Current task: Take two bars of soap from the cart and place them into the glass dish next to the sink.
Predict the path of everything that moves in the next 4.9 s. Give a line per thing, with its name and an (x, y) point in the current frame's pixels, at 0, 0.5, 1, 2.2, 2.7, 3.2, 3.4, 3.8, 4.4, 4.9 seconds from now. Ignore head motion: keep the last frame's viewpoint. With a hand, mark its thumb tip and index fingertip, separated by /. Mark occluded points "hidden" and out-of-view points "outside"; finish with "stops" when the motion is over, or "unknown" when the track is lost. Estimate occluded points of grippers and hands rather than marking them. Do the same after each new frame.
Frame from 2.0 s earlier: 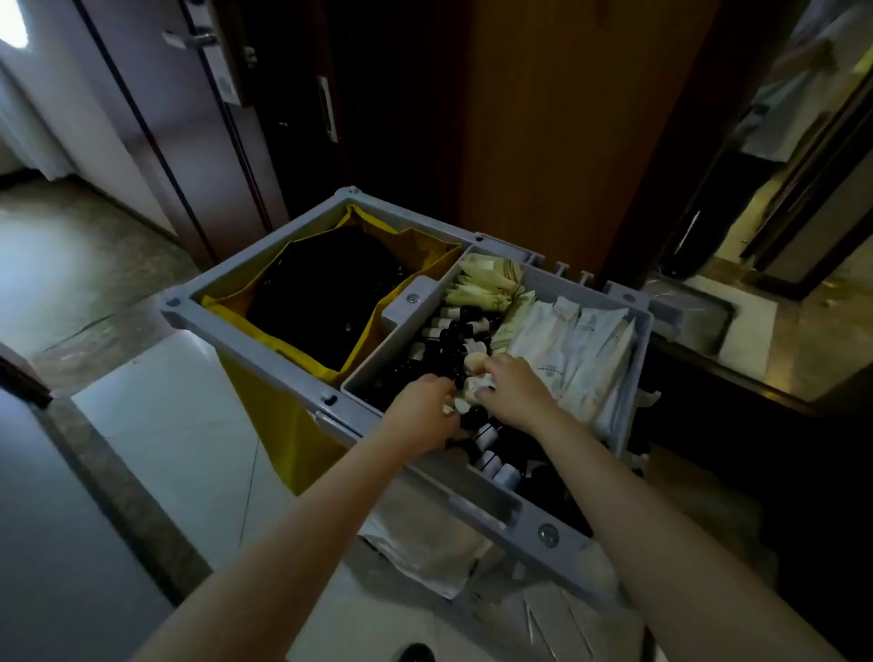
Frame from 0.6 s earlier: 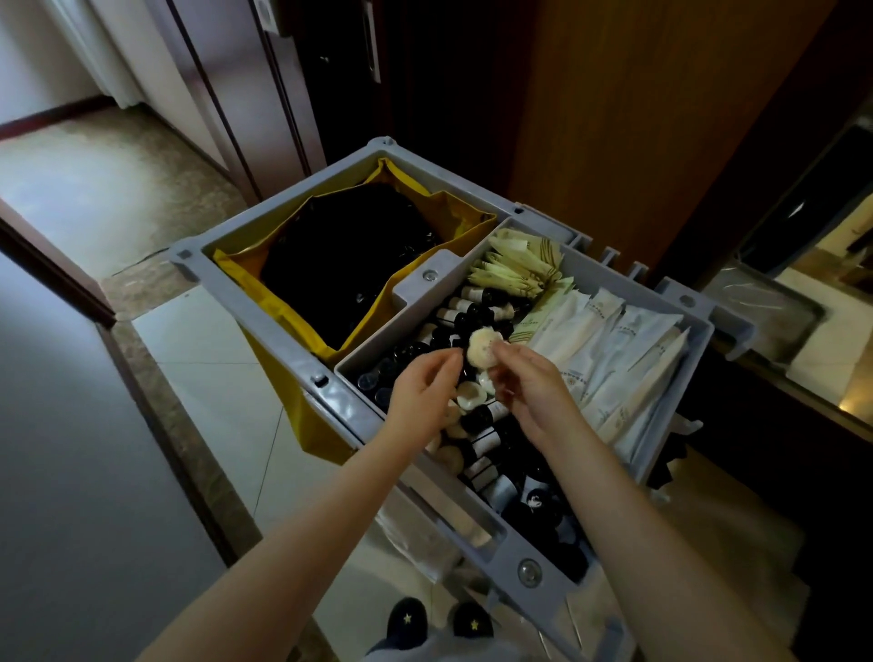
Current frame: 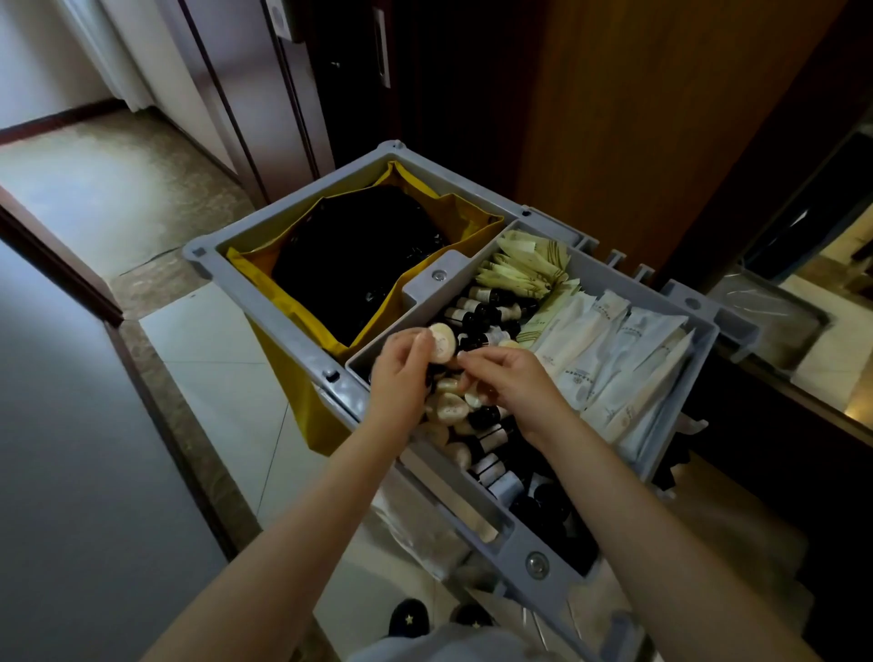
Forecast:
round wrapped soap bar: (441, 343) (388, 351) (398, 353) outside hidden hidden hidden hidden hidden hidden
round wrapped soap bar: hidden (449, 405) (454, 394) outside hidden hidden hidden hidden hidden hidden
left hand: (426, 333)/(438, 329) (372, 341)/(389, 343) (385, 343)/(402, 347) outside unknown
right hand: (459, 354)/(449, 364) (440, 401)/(469, 396) (444, 396)/(463, 391) outside unknown

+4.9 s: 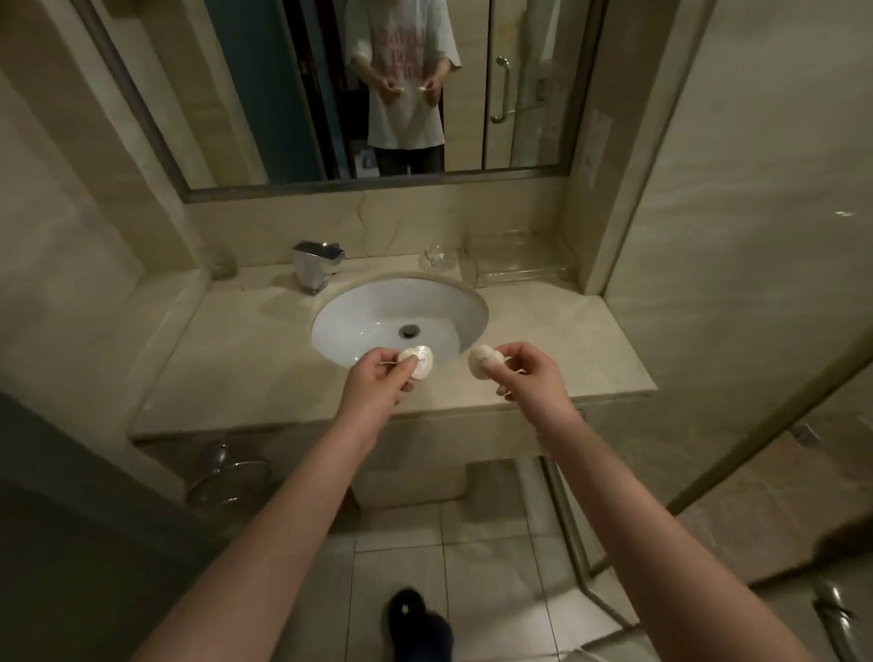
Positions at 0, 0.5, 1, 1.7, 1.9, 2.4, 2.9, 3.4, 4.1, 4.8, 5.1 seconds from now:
round wrapped soap bar: (416, 362) (408, 240) (432, 243) (435, 251) (436, 252) (439, 254) (436, 250) (437, 249) (436, 250) (436, 250) hidden
round wrapped soap bar: (486, 362) (456, 246) (465, 231) (449, 246) (451, 250) (453, 250) (450, 249) (451, 249) (452, 251) (452, 251) hidden
left hand: (413, 356)/(411, 355) (405, 243)/(404, 239) (431, 239)/(426, 243) (436, 249)/(429, 248) (437, 254)/(435, 246) (446, 258)/(438, 249) (438, 252)/(437, 245) (442, 253)/(437, 241) (427, 233)/(420, 225) (501, 300)/(509, 288) (646, 476)/(668, 464)
right hand: (482, 360)/(489, 361) (453, 248)/(458, 248) (464, 233)/(470, 226) (448, 244)/(451, 241) (451, 245)/(454, 246) (451, 254)/(453, 243) (451, 252)/(452, 244) (448, 255)/(454, 244) (465, 228)/(473, 215) (526, 323)/(548, 305) (661, 512)/(715, 507)

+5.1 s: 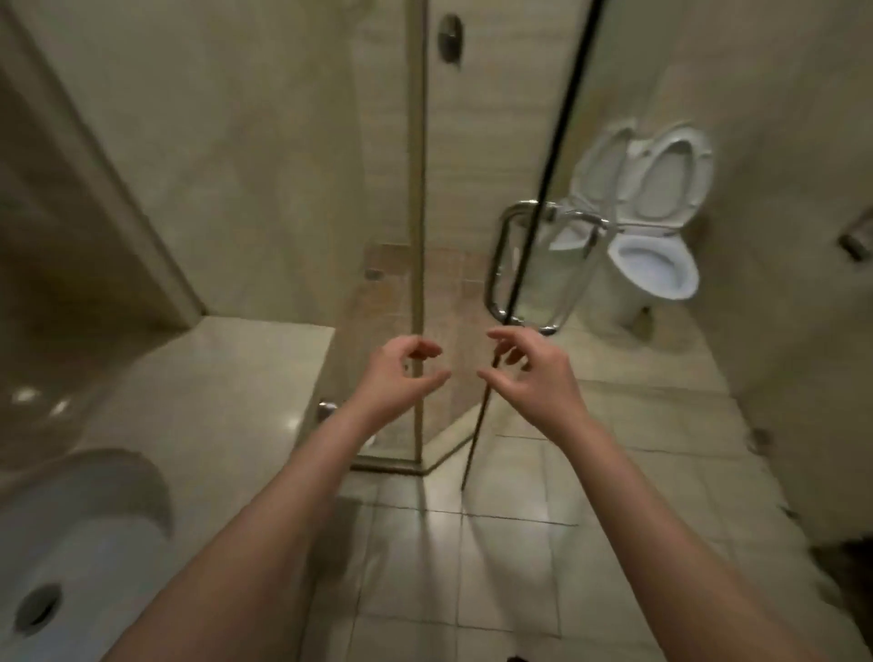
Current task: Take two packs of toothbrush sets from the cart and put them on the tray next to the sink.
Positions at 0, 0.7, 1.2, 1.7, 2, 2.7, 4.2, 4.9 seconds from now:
left hand: (447, 371)/(441, 351) outside outside outside outside outside outside outside
right hand: (478, 375)/(485, 339) outside outside outside outside outside outside outside

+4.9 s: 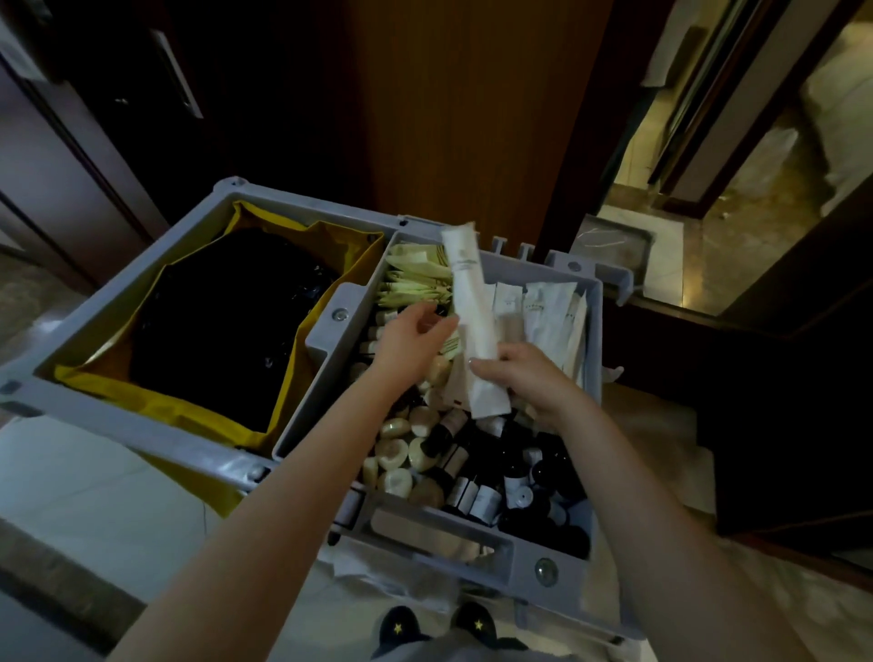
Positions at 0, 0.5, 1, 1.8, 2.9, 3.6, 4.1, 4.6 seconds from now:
long white toothbrush pack: (475, 321) (419, 364) (377, 359) (380, 352) (228, 647) hidden hidden hidden
long white toothbrush pack: hidden (474, 343) (474, 343) (493, 329) (290, 574) hidden hidden hidden
left hand: (453, 313)/(442, 305) (415, 317)/(426, 324) (379, 325)/(384, 341) (383, 317)/(384, 322) (202, 622)/(232, 605) unknown
right hand: (465, 361)/(463, 364) (418, 419)/(415, 416) (474, 368)/(471, 375) (483, 336)/(493, 342) (289, 539)/(284, 568) unknown

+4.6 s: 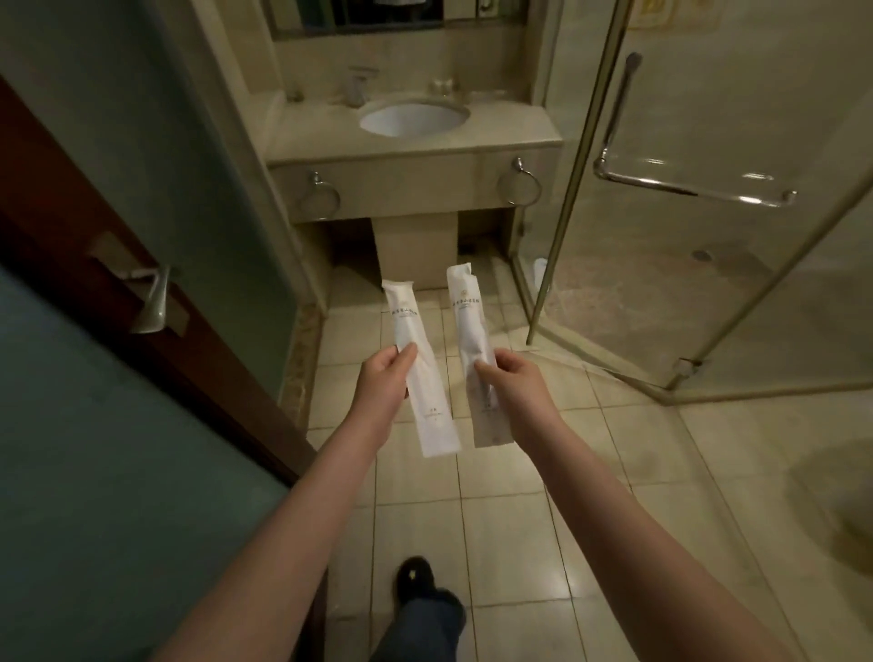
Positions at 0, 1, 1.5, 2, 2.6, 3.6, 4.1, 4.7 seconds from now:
long white toothbrush pack: (420, 369) (432, 89) (442, 65) (464, 69) (474, 77) (475, 73) (483, 69) (484, 81)
long white toothbrush pack: (477, 355) (465, 81) (465, 57) (485, 64) (490, 72) (484, 76) (496, 68) (509, 70)
left hand: (416, 344)/(425, 353) (430, 78)/(433, 87) (440, 56)/(442, 61) (461, 64)/(463, 66) (472, 73)/(473, 76) (475, 79)/(470, 83) (489, 82)/(490, 79) (487, 83)/(484, 90)
right hand: (478, 360)/(469, 359) (469, 88)/(464, 86) (468, 65)/(462, 63) (487, 70)/(483, 69) (493, 77)/(492, 74) (494, 80)/(497, 93) (501, 80)/(501, 79) (508, 83)/(509, 80)

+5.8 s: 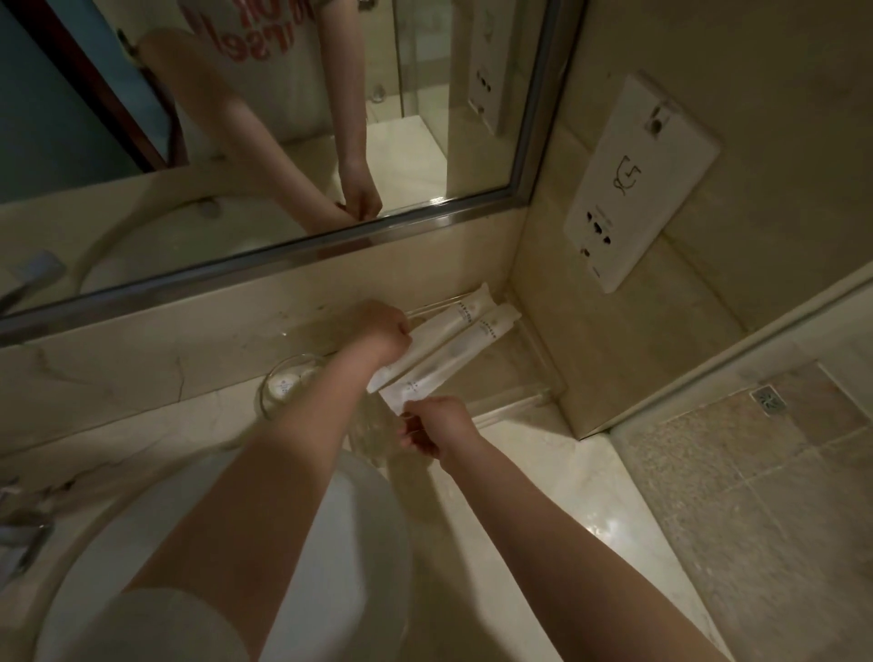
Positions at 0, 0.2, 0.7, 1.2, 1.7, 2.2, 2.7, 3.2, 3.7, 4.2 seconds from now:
long white toothbrush pack: (430, 336) (442, 324) (449, 321) (430, 326) (428, 324) (440, 323) (440, 323) (440, 323) hidden hidden
long white toothbrush pack: (452, 358) (453, 350) (456, 343) (435, 344) (432, 343) (448, 340) (448, 340) (448, 340) hidden hidden
left hand: (399, 332)/(404, 343) (406, 317)/(414, 325) (408, 324)/(404, 326) (391, 361)/(394, 330) (393, 363)/(385, 325) (370, 375)/(372, 369) (363, 541)/(366, 565) outside unknown
right hand: (407, 410)/(404, 418) (399, 396)/(394, 405) (433, 362)/(426, 366) (463, 332)/(454, 301) (453, 337)/(454, 294) (447, 376)/(440, 365) (456, 554)/(447, 543) outside unknown

